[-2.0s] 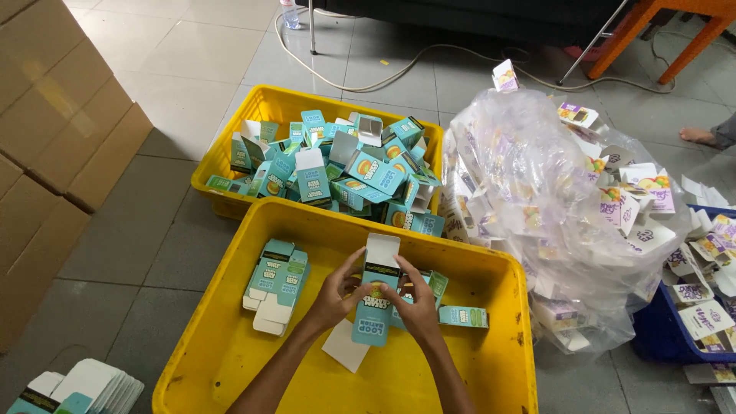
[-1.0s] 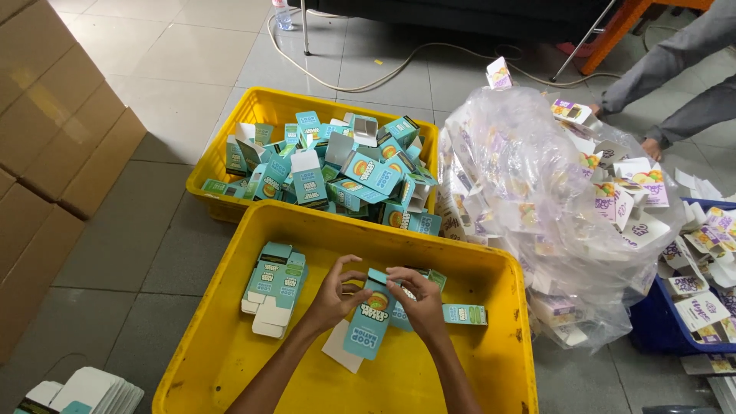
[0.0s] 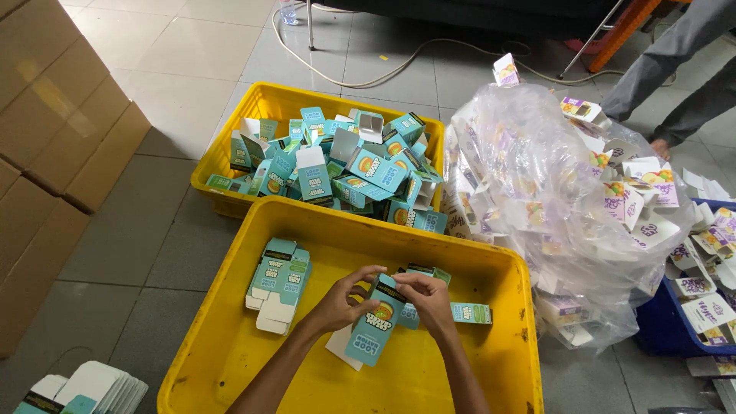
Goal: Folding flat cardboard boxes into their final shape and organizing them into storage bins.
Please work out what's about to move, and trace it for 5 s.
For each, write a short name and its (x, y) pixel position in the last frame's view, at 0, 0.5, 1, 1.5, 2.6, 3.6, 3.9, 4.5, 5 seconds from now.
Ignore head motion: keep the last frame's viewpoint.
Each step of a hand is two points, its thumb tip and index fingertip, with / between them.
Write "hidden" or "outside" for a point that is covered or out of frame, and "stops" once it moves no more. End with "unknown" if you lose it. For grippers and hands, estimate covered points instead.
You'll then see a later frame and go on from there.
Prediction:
teal cracker carton: (375, 321) (374, 319) (374, 320) (373, 310) hidden (337, 272) stops
teal cracker carton: (278, 282) (278, 282) (278, 282) (278, 282) (357, 275) (382, 306) (388, 307) stops
left hand: (378, 307)/(384, 269) (373, 294)/(378, 267) (374, 292)/(378, 269) (371, 278)/(375, 261) (364, 281)/(349, 266) (389, 300)/(382, 259) (381, 291)/(379, 256) (385, 295)/(374, 257) (387, 306)/(381, 257)
right hand: (400, 287)/(395, 279) (387, 292)/(388, 274) (391, 289)/(391, 273) (391, 285)/(392, 267) (383, 285)/(389, 264) (388, 294)/(400, 258) (398, 290)/(403, 255) (399, 290)/(408, 256) (400, 295)/(410, 258)

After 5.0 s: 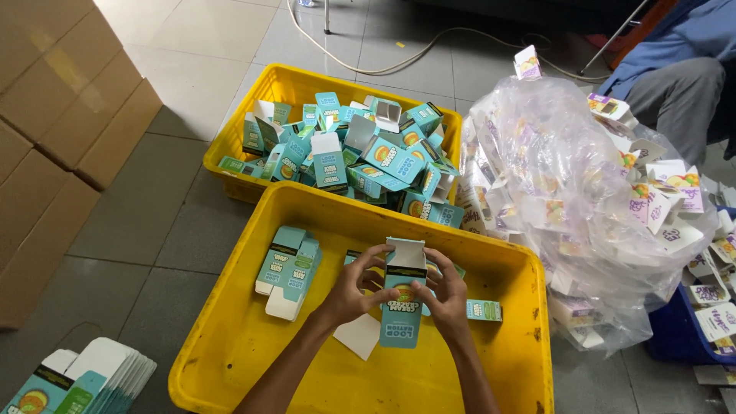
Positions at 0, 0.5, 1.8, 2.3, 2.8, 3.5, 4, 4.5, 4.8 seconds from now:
teal cracker carton: (403, 299) (391, 305) (377, 309) (372, 315) (378, 311) (383, 313) (372, 310) stops
left hand: (398, 300)/(394, 250) (399, 306)/(386, 251) (394, 305)/(378, 250) (392, 291)/(384, 251) (392, 283)/(390, 253) (398, 284)/(394, 259) (394, 291)/(397, 262) (391, 284)/(390, 256) (389, 286)/(383, 257)
right hand: (412, 289)/(422, 252) (399, 295)/(403, 276) (407, 284)/(406, 272) (405, 284)/(402, 273) (395, 288)/(398, 264) (398, 287)/(399, 264) (404, 287)/(401, 271) (392, 294)/(394, 261) (387, 297)/(392, 260)

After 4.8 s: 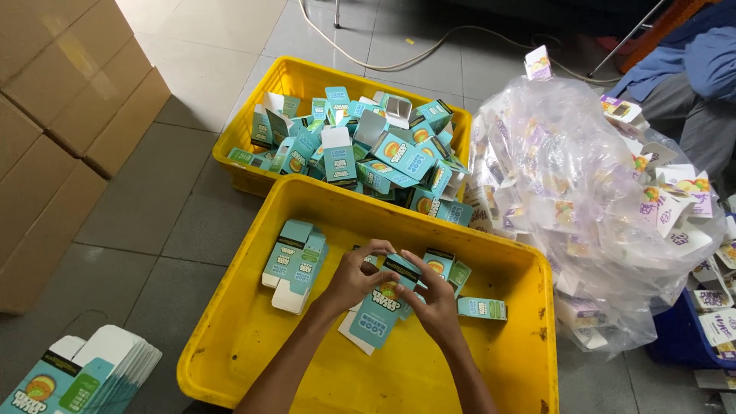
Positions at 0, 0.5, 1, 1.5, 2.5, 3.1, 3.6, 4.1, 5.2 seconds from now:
teal cracker carton: (383, 301) (390, 307) (395, 296) (406, 303) (385, 262) (385, 262) hidden hidden hidden
teal cracker carton: (294, 262) (294, 262) (294, 262) (294, 262) (298, 252) (362, 246) (392, 286) (395, 293) (387, 303)
left hand: (399, 280)/(393, 251) (404, 281)/(395, 257) (403, 276)/(398, 239) (408, 284)/(401, 259) (316, 274)/(293, 250) (377, 267)/(352, 221) (386, 276)/(390, 250) (394, 279)/(387, 239) (389, 273)/(387, 246)
right hand: (396, 291)/(402, 254) (399, 285)/(402, 263) (405, 280)/(414, 257) (417, 277)/(418, 260) (407, 271)/(438, 242) (394, 282)/(405, 256) (403, 276)/(414, 244) (407, 275)/(413, 249) (410, 284)/(413, 264)

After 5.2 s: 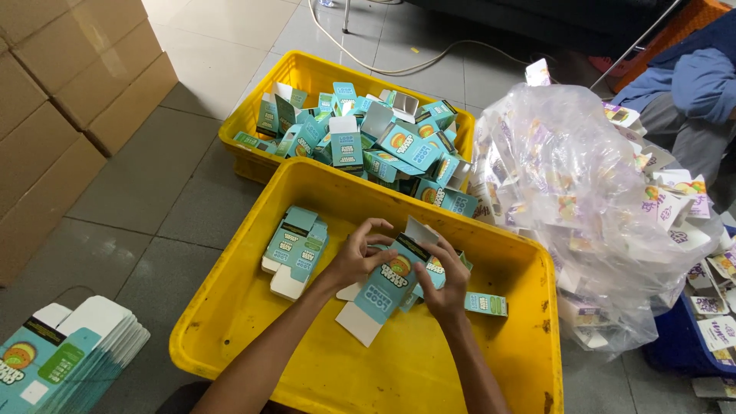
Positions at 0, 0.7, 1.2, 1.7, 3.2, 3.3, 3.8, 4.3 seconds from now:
teal cracker carton: (393, 276) (389, 275) (392, 281) (394, 285) stops
left hand: (394, 252)/(392, 228) (397, 261)/(398, 229) (398, 263)/(404, 231) (399, 272)/(408, 240) stops
right hand: (416, 262)/(419, 242) (420, 256)/(417, 239) (423, 256)/(419, 246) (420, 258)/(416, 250) stops

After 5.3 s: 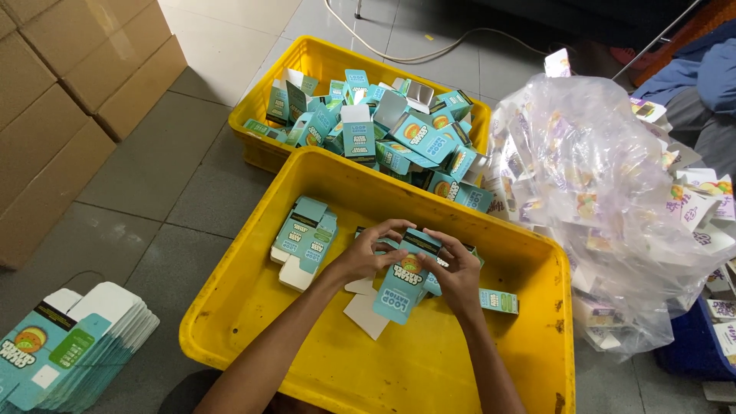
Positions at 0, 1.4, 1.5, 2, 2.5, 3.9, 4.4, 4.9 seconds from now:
teal cracker carton: (406, 276) (409, 235) stops
teal cracker carton: (304, 238) (308, 228) (310, 227) (397, 241) (418, 259) (421, 281) (423, 286) (429, 287)
left hand: (407, 253)/(412, 223) (303, 228)/(297, 213) (313, 235)/(301, 206) (396, 238)/(384, 209) (407, 238)/(399, 198) (411, 251)/(412, 226) (410, 254)/(415, 223) (408, 250)/(417, 222)
right hand: (419, 257)/(428, 233) (443, 240)/(474, 217) (440, 243)/(468, 219) (412, 253)/(422, 228) (418, 251)/(443, 216) (428, 250)/(432, 236) (437, 251)/(434, 241) (425, 257)/(428, 233)

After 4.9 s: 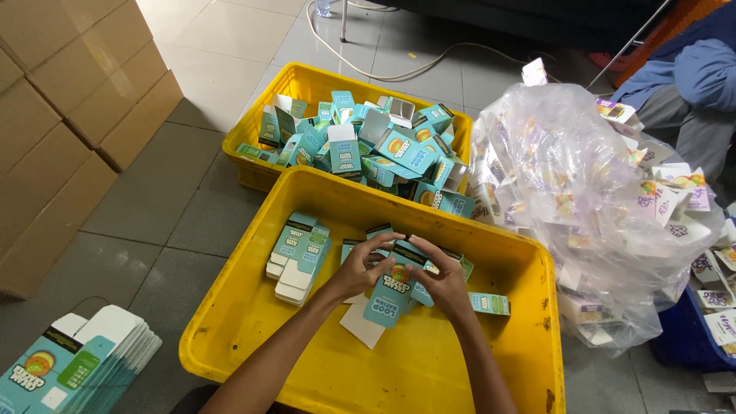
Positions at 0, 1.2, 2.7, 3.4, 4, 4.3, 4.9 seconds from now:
teal cracker carton: (394, 284) (414, 343) stops
teal cracker carton: (299, 251) (304, 246) (411, 271) (413, 284) (400, 279) stops
left hand: (393, 258)/(401, 231) (320, 261)/(297, 243) (403, 266)/(397, 221) (405, 271)/(410, 241) (398, 266)/(391, 227) (398, 273)/(395, 234) (400, 277)/(398, 235)
right hand: (410, 264)/(412, 241) (427, 256)/(451, 232) (407, 263)/(423, 230) (419, 258)/(418, 258) (422, 270)/(427, 242) (416, 265)/(416, 247) (421, 260)/(419, 247)

